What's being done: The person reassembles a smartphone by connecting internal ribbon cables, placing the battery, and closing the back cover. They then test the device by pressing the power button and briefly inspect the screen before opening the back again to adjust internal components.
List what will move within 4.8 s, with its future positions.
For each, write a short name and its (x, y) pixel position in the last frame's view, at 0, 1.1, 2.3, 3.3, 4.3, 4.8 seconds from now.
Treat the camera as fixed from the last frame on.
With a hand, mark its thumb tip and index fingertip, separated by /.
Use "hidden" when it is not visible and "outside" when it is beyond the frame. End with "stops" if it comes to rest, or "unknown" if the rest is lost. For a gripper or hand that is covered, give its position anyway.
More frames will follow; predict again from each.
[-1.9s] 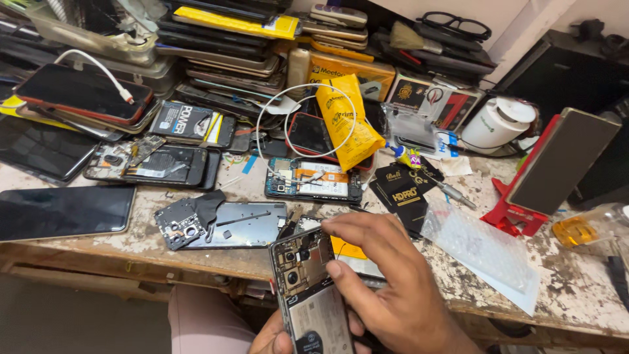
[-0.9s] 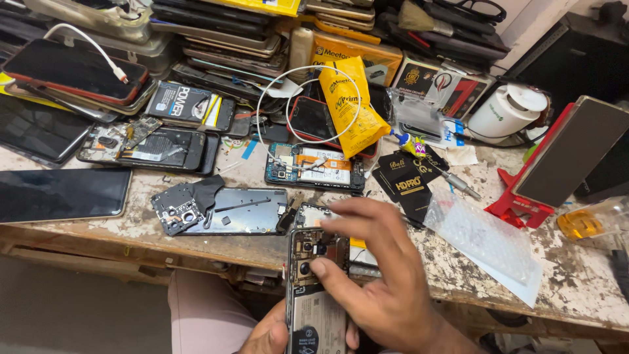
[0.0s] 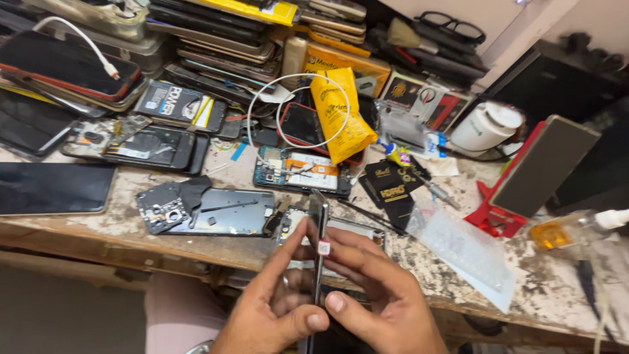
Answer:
smartphone with back cover removed: (317, 267) (374, 207) (413, 142) (420, 132) stops
left hand: (320, 320)/(305, 232) (387, 267)/(351, 164) (422, 193)/(394, 92) (428, 173)/(399, 85) stops
right hand: (332, 297)/(323, 249) (393, 243)/(396, 188) (426, 177)/(429, 129) (428, 160)/(428, 119) stops

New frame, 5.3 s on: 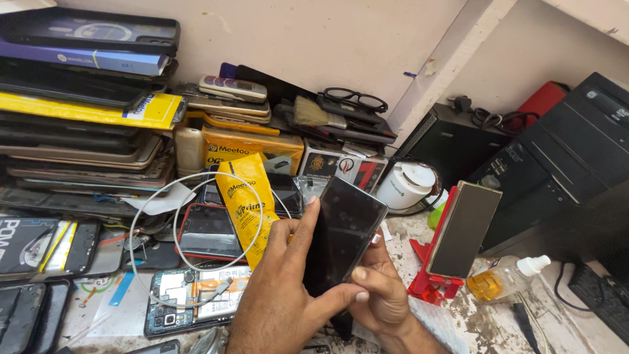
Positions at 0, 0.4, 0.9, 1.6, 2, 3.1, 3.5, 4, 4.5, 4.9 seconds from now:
smartphone with back cover removed: (343, 240) (342, 240) (342, 240) (341, 241) (341, 241) (341, 241) (341, 241) (341, 237) (286, 236) (269, 234)
left hand: (360, 295)/(311, 194) (360, 295)/(311, 192) (357, 295)/(311, 192) (358, 296)/(311, 193) (357, 295)/(312, 193) (358, 295)/(310, 193) (357, 293)/(312, 192) (358, 289)/(310, 192) (264, 227)/(306, 230) (233, 222)/(297, 210)
right hand: (358, 271)/(346, 216) (358, 271)/(347, 216) (357, 271)/(348, 216) (358, 272)/(348, 218) (356, 271)/(347, 215) (356, 271)/(348, 216) (356, 271)/(348, 216) (359, 266)/(353, 217) (346, 277)/(329, 239) (323, 306)/(335, 293)

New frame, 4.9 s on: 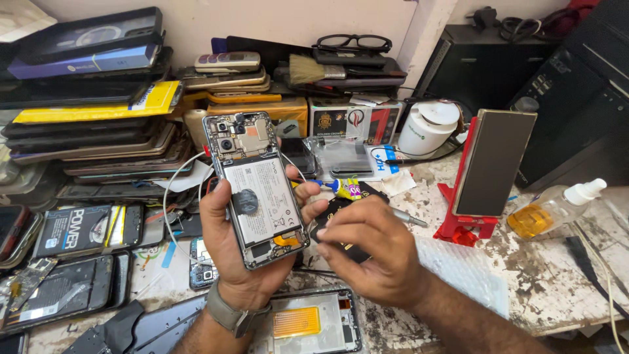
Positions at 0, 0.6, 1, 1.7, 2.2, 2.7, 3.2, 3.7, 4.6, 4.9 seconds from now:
smartphone with back cover removed: (257, 189) (246, 190) (262, 190) (304, 208) (305, 205) (309, 209) (312, 212) (316, 208) (281, 208) (283, 207)
left hand: (217, 181)/(282, 162) (211, 193)/(279, 156) (228, 191)/(301, 168) (277, 198)/(336, 196) (280, 192)/(336, 203) (287, 196)/(336, 209) (292, 197)/(339, 213) (285, 190)/(338, 210) (241, 201)/(321, 184) (245, 214)/(325, 187)
right hand: (320, 250)/(327, 236) (307, 261)/(308, 238) (316, 248)/(321, 230) (325, 186)/(323, 172) (326, 184)/(329, 172) (326, 183)/(331, 173) (331, 186)/(336, 175) (316, 188)/(321, 176) (352, 252)/(351, 243) (348, 257)/(350, 243)

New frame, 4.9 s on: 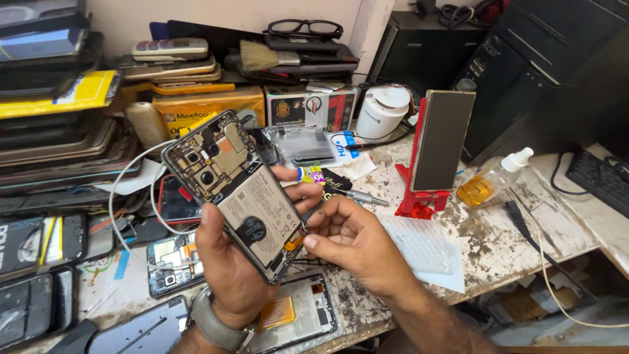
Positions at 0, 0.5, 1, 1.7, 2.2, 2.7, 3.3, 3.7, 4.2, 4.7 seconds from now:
left hand: (197, 205)/(282, 171) (204, 226)/(279, 178) (207, 213)/(280, 176) (208, 207)/(272, 173) (212, 196)/(280, 172) (199, 183)/(274, 161) (191, 184)/(275, 167) (189, 185)/(265, 167) (185, 185)/(273, 170) (192, 181)/(276, 170)
right hand: (311, 240)/(313, 226) (307, 242)/(289, 206) (306, 240)/(287, 209) (306, 238)/(292, 207) (303, 236)/(290, 210) (313, 204)/(317, 178) (307, 224)/(300, 214) (291, 259)/(288, 237) (295, 256)/(294, 247) (297, 249)/(302, 238)

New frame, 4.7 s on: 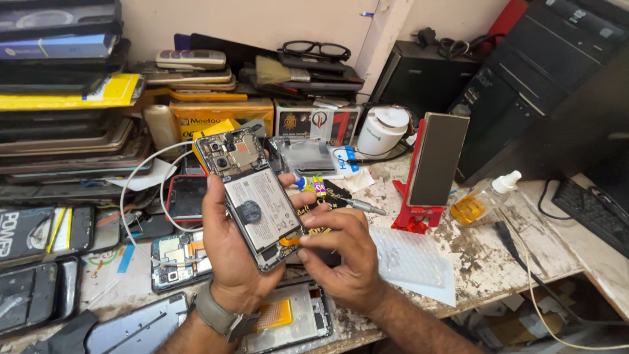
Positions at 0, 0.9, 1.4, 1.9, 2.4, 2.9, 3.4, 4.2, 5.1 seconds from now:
smartphone with back cover removed: (252, 199) (257, 198) (264, 197) (270, 197) (270, 199) (272, 201) (274, 201) (274, 203) (281, 206)
left hand: (208, 178)/(288, 173) (216, 179)/(294, 176) (228, 179)/(286, 167) (227, 180)/(285, 166) (228, 179)/(289, 167) (230, 183)/(286, 169) (235, 183)/(292, 171) (238, 184)/(288, 172) (246, 186)/(294, 181)
right hand: (302, 250)/(308, 240) (297, 261)/(301, 245) (312, 204)/(309, 182) (296, 189)/(288, 165) (302, 190)/(290, 168) (301, 190)/(290, 170) (300, 188)/(290, 167) (290, 197)/(269, 178) (293, 198)/(280, 178)

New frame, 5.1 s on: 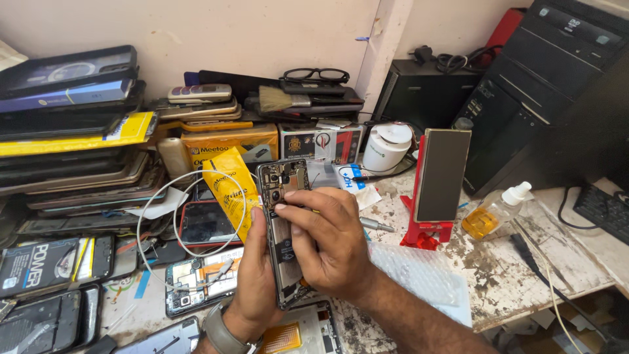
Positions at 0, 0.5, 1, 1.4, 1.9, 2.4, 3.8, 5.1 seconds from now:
smartphone with back cover removed: (288, 233) (290, 234) (298, 238) (301, 242) (301, 242) (303, 246) (310, 250) (303, 247)
left hand: (254, 216)/(300, 208) (255, 211)/(304, 208) (258, 211)/(330, 226) (261, 209)/(332, 228) (261, 209)/(334, 230) (264, 212)/(335, 233) (276, 217)/(343, 239) (268, 212)/(334, 245)
right hand: (297, 226)/(282, 209) (295, 225)/(286, 210) (324, 172)/(318, 153) (318, 183)/(316, 173) (324, 189)/(320, 179) (330, 189)/(324, 182) (328, 188)/(319, 178) (302, 212)/(307, 176)

